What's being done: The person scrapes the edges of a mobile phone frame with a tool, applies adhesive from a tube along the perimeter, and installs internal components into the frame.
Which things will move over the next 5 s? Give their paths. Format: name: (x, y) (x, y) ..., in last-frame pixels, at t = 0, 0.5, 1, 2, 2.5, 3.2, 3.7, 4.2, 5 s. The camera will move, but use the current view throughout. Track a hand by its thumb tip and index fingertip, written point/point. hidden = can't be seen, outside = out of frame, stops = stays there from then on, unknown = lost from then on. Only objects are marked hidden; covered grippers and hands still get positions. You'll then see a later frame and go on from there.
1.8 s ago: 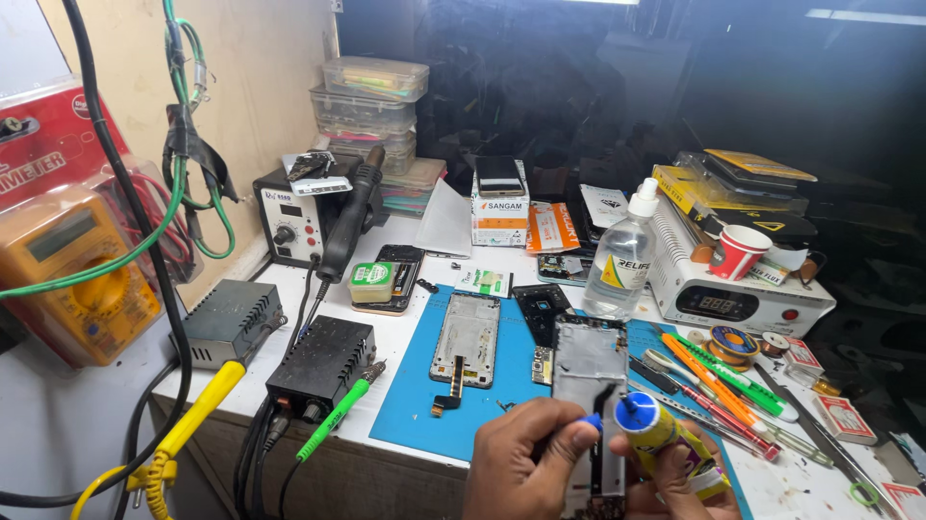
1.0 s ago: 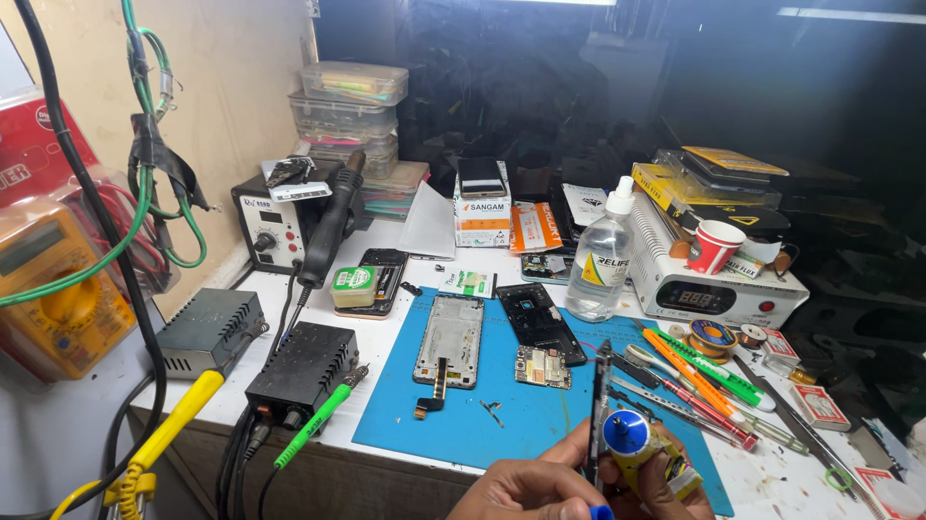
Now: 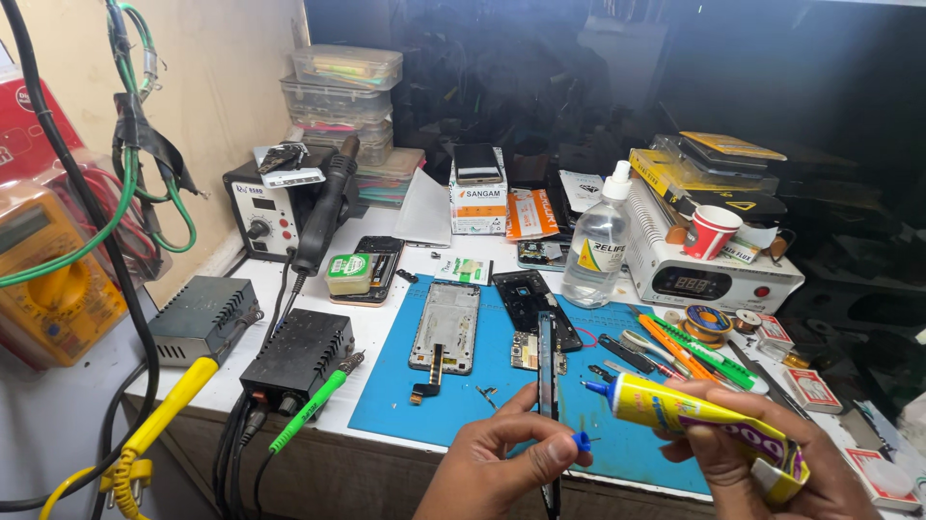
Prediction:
yellow T7000 glue tube: (697, 419) (674, 417) (669, 417) (660, 430) (658, 443) (664, 449) (671, 432) (672, 424) (760, 453)
small blue glue cap: (582, 442) (593, 455) (593, 457) (590, 455) (590, 454) (594, 460) (598, 464) (601, 473) (583, 464)
left hand: (568, 440)/(572, 456) (580, 453)/(588, 456) (577, 459)/(583, 461) (577, 455)/(581, 460) (578, 454)/(581, 456) (582, 461)/(586, 460) (583, 467)/(588, 463) (583, 471)/(591, 468) (568, 465)/(576, 463)
right hand: (699, 423)/(694, 395) (674, 417)/(684, 383) (671, 415)/(681, 385) (667, 444)/(679, 397) (660, 454)/(684, 407) (667, 459)/(684, 412) (673, 444)/(692, 401) (678, 442)/(694, 392) (753, 451)/(749, 426)

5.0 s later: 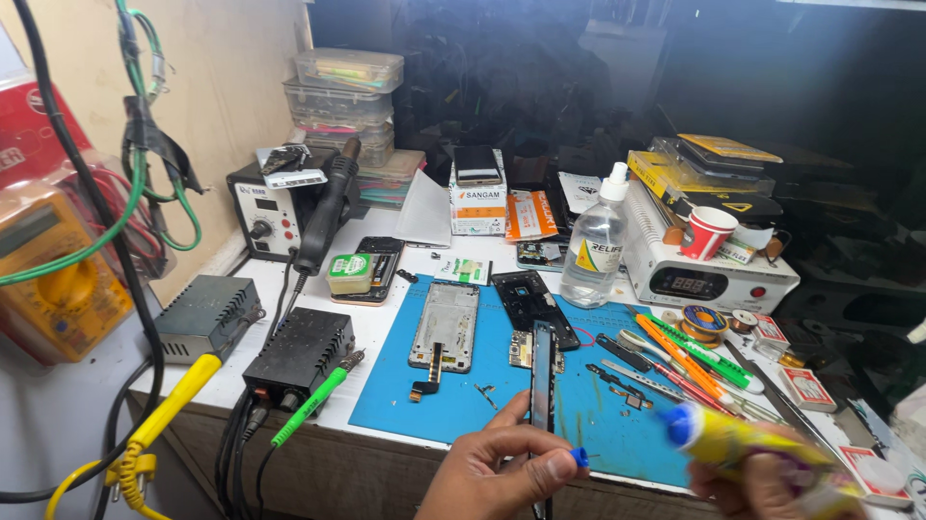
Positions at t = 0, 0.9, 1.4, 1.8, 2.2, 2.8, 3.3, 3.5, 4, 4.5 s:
phone frame with metal plate: (543, 415) (543, 417) (541, 418) (544, 417) (540, 398) (471, 398) (439, 390) (443, 382) (447, 382) (535, 372)
yellow T7000 glue tube: (752, 448) (726, 490) (726, 490) (727, 491) (682, 471) (727, 404) (727, 417) stops
small blue glue cap: (579, 458) (584, 469) (580, 470) (585, 475) (590, 466) (660, 417) (654, 406) stops
left hand: (565, 459)/(572, 458) (570, 471)/(574, 465) (569, 472)/(572, 465) (571, 476)/(575, 470) (580, 473)/(574, 451) (467, 418)/(484, 419) (431, 414)/(450, 413) (448, 408)/(460, 400) (466, 431)/(469, 404) (565, 402)/(563, 370)
right hand: (747, 448)/(743, 424) (736, 491)/(719, 467) (740, 491)/(723, 465) (737, 493)/(720, 466) (683, 482)/(674, 443) (731, 391)/(740, 376) (620, 405)/(621, 391) (493, 408)/(497, 397) (505, 398)/(516, 403) (560, 481)/(565, 472)

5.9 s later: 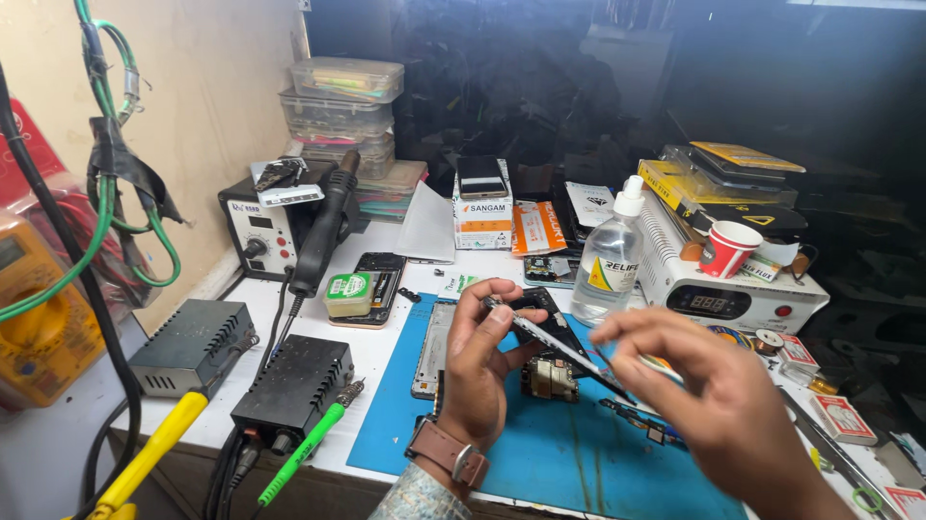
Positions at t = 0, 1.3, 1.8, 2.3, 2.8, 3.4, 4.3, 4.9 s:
left hand: (500, 308)/(510, 289) (532, 325)/(532, 296) (539, 327)/(537, 298) (556, 332)/(541, 300) (557, 332)/(540, 300) (550, 324)/(535, 297) (558, 330)/(538, 296) (560, 332)/(540, 297)
right hand: (631, 365)/(630, 371) (578, 357)/(574, 360) (579, 356)/(574, 358) (581, 354)/(578, 358) (583, 355)/(581, 359) (585, 355)/(573, 345) (579, 361)/(576, 350) (579, 365)/(575, 352)

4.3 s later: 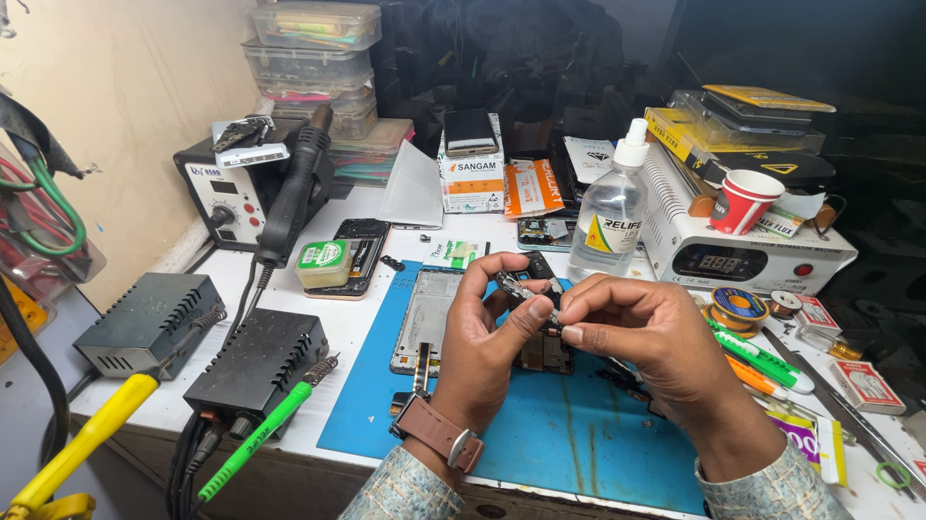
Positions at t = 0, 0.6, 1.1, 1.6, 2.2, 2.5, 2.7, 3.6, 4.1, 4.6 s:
left hand: (546, 301)/(525, 264) (548, 304)/(527, 265) (544, 300)/(523, 263) (537, 297)/(519, 263) (547, 301)/(528, 265) (550, 304)/(529, 264) (552, 305)/(531, 264) (539, 299)/(520, 263) (524, 288)/(508, 260) (542, 302)/(520, 260)
right hand: (571, 337)/(568, 324) (572, 341)/(566, 326) (575, 343)/(564, 328) (589, 320)/(572, 306) (579, 334)/(568, 326) (578, 333)/(567, 325) (577, 333)/(567, 325) (582, 325)/(563, 317) (556, 330)/(552, 307) (571, 328)/(561, 325)

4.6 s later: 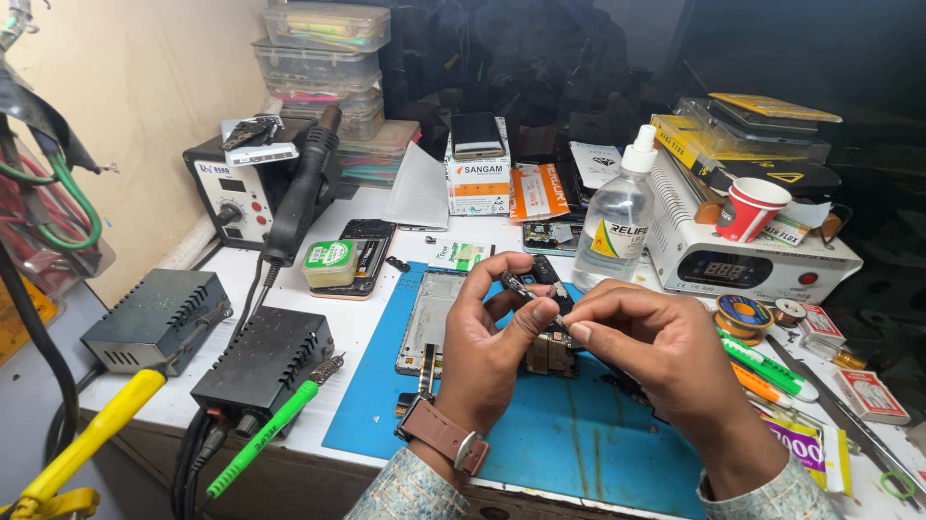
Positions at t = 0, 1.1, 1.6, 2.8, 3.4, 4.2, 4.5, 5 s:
phone frame with metal plate: (570, 332) (580, 346) (580, 342) (576, 338) (577, 334) (591, 356) (591, 350) (602, 356)
left hand: (553, 305)/(531, 264) (529, 289)/(548, 258) (541, 296)/(554, 268) (543, 300)/(554, 270) (538, 296)/(551, 270) (527, 296)/(543, 271) stops
right hand: (581, 332)/(570, 329) (582, 334)/(577, 338) (583, 326)/(579, 337) (577, 326)/(575, 337) (579, 325)/(579, 335) (589, 330)/(581, 339) (582, 335)/(580, 343) (605, 320)/(589, 339)

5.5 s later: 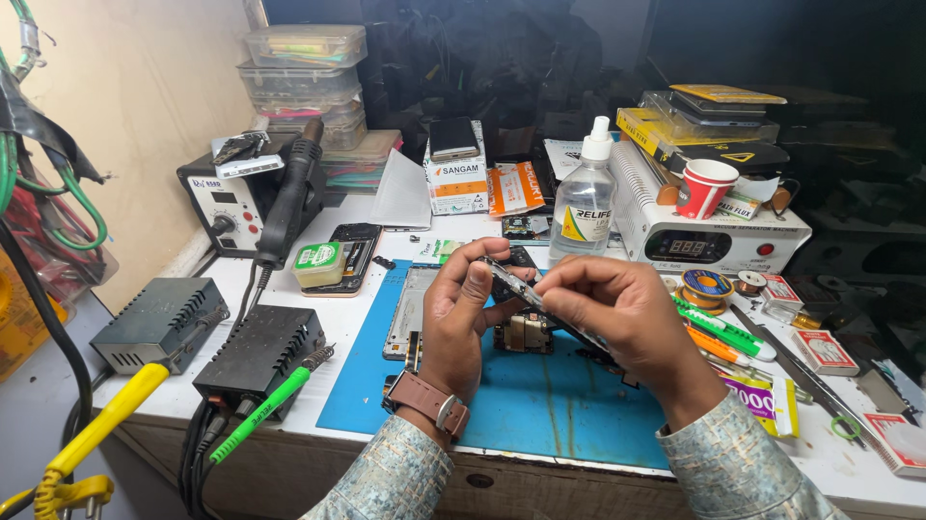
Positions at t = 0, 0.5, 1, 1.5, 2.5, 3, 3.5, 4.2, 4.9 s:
phone frame with metal plate: (553, 315) (544, 310) (527, 297) (531, 314) (570, 322) (589, 367) (596, 373) (592, 384) (596, 403)
small black flex cable strip: hidden hidden hidden hidden hidden (554, 323) (559, 331) (564, 336) (568, 346)
left hand: (479, 261)/(503, 247) (470, 260)/(500, 247) (484, 279)/(508, 247) (426, 274)/(483, 231) (507, 288)/(513, 289) (534, 314)/(538, 313) (541, 324)/(545, 322) (548, 331)/(549, 330) (555, 335)/(557, 338)
right hand: (548, 306)/(539, 293) (554, 303)/(540, 298) (529, 307)/(537, 314) (573, 378)/(568, 284) (530, 394)/(624, 302) (587, 341)/(616, 260) (578, 335)/(609, 269) (587, 334)/(606, 278) (578, 345)/(552, 280)

